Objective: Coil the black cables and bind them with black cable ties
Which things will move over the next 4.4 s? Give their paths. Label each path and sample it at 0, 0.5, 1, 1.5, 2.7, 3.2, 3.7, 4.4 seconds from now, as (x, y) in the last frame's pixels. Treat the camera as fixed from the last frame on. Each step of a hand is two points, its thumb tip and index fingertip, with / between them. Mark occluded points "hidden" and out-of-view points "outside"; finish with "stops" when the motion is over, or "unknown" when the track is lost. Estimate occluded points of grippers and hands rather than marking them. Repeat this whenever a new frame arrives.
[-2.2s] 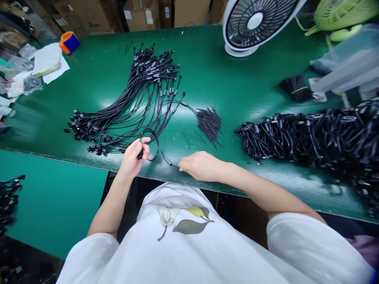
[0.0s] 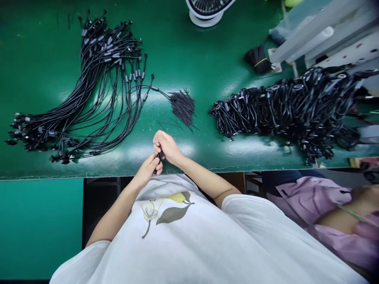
black cable: (159, 159) (168, 165) (169, 153) (150, 147) (170, 138) (153, 126) (150, 147) (153, 143)
black cable tie: hidden hidden hidden (165, 129) hidden hidden hidden (155, 146)
left hand: (161, 158)/(163, 159) (170, 159)/(170, 168) (171, 159)/(168, 168) (153, 150)/(154, 157) (162, 143)/(163, 143) unknown
right hand: (156, 132)/(156, 142) (168, 131)/(161, 144) (177, 151)/(166, 155) (167, 138)/(168, 136) (159, 157)/(165, 155) (156, 136)/(157, 139) (156, 144)/(157, 148) (156, 142)/(157, 148)

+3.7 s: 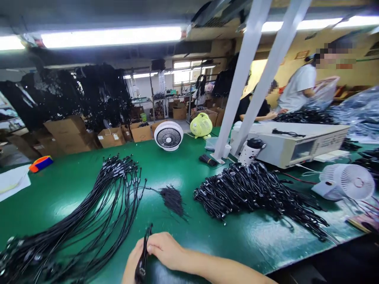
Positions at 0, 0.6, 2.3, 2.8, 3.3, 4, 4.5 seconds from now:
black cable: (144, 254) (147, 246) hidden hidden hidden hidden hidden
black cable: hidden hidden hidden (94, 230) (65, 227) (136, 248) (116, 236)
right hand: (150, 247)/(152, 254) (150, 243)/(152, 254) (241, 188)/(237, 181) (120, 208)/(122, 210) (131, 164)/(134, 165) (145, 225)/(147, 226) (164, 216)/(161, 217)

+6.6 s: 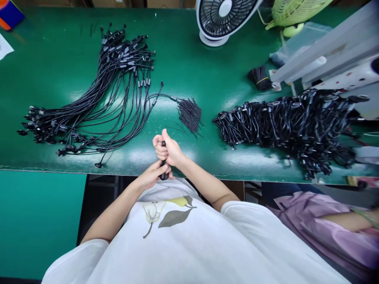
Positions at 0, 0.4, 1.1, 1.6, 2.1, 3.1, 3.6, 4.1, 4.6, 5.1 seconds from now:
black cable: (163, 161) (168, 165) (173, 161) (175, 172) (162, 157) (159, 160) (158, 161) (159, 160) (160, 133) (155, 154)
black cable tie: hidden hidden hidden hidden hidden hidden hidden hidden (159, 136) (156, 150)
left hand: (169, 164)/(167, 169) (169, 163)/(171, 169) (174, 160)/(174, 166) (177, 172)/(178, 177) (164, 156)/(164, 161) (166, 144)/(169, 141) (167, 150)/(165, 151) (166, 152)/(162, 153) (159, 137)/(160, 133) (155, 136)/(161, 131)
right hand: (164, 127)/(156, 144) (169, 125)/(163, 145) (178, 126)/(168, 142) (181, 136)/(176, 157) (202, 116)/(200, 117) (168, 149)/(159, 148) (163, 149)/(165, 151) (167, 151)/(167, 151) (160, 135)/(164, 141) (158, 151)/(161, 157)

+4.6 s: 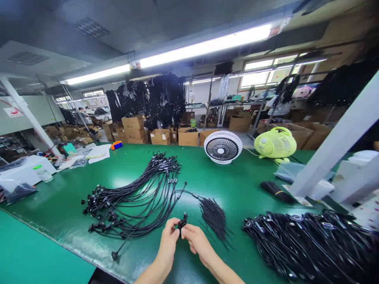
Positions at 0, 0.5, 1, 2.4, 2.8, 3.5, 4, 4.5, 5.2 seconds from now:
black cable: (182, 225) (175, 249) (184, 234) (187, 237) hidden hidden hidden hidden hidden
black cable: (155, 227) (155, 227) (155, 227) (155, 227) (155, 227) (155, 227) (160, 212) (156, 170) (180, 236)
black cable tie: (181, 228) (177, 245) (185, 240) hidden hidden hidden hidden hidden hidden
left hand: (181, 228)/(182, 225) (178, 225)/(183, 222) (187, 256)/(185, 238) (192, 229)/(190, 230) (138, 227)/(135, 214) (153, 226)/(155, 224) (141, 216)/(145, 213) (144, 208)/(146, 214) (165, 228)/(170, 235)
right hand: (182, 228)/(186, 237) (179, 247)/(181, 258) (188, 236)/(188, 246) (190, 250)/(193, 257) outside (201, 221)/(198, 221) (169, 188)/(168, 189) (166, 154)/(169, 153) (179, 214)/(182, 215)

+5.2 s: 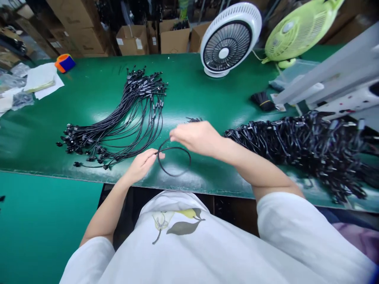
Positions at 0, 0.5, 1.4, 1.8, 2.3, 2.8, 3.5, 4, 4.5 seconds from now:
black cable: (174, 159) (166, 130) (173, 154) (157, 149) (152, 143) (147, 148) (164, 149) (164, 152) (172, 153)
left hand: (157, 155)/(162, 159) (139, 147)/(143, 146) (163, 160)/(166, 160) (138, 149)/(144, 153) (131, 140)/(138, 141) (129, 148)/(135, 148) (156, 147)/(160, 152) (157, 147)/(159, 151) (166, 151)/(166, 158)
right hand: (171, 141)/(173, 141) (204, 119)/(201, 121) (175, 154)/(175, 155) (189, 140)/(188, 139) (198, 139)/(191, 136) (201, 142)/(195, 140) (175, 164)/(180, 166) (173, 178)/(177, 180) (175, 142)/(172, 151)

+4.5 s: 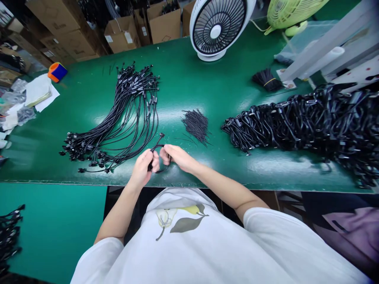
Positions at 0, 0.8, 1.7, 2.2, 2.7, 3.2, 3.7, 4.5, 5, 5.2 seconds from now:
black cable: (158, 155) (169, 163) (176, 169) (181, 168) (171, 158) (173, 154) hidden hidden (166, 152) (163, 150)
black cable tie: hidden hidden hidden hidden (213, 134) (169, 155) hidden hidden hidden hidden
left hand: (155, 152)/(158, 159) (178, 173)/(177, 177) (177, 163)/(181, 173) (179, 169)/(179, 178) (173, 160)/(175, 162) (173, 156)/(176, 154) (174, 161)/(171, 169) (178, 165)/(177, 169) (167, 150)/(168, 151) (163, 151)/(162, 148)
right hand: (165, 142)/(164, 150) (161, 152)/(159, 151) (176, 141)/(175, 145) (188, 145)/(184, 147) (218, 135)/(217, 137) (179, 161)/(179, 164) (174, 166)/(175, 169) (178, 168)/(179, 169) (169, 150)/(171, 154) (164, 147)/(168, 151)

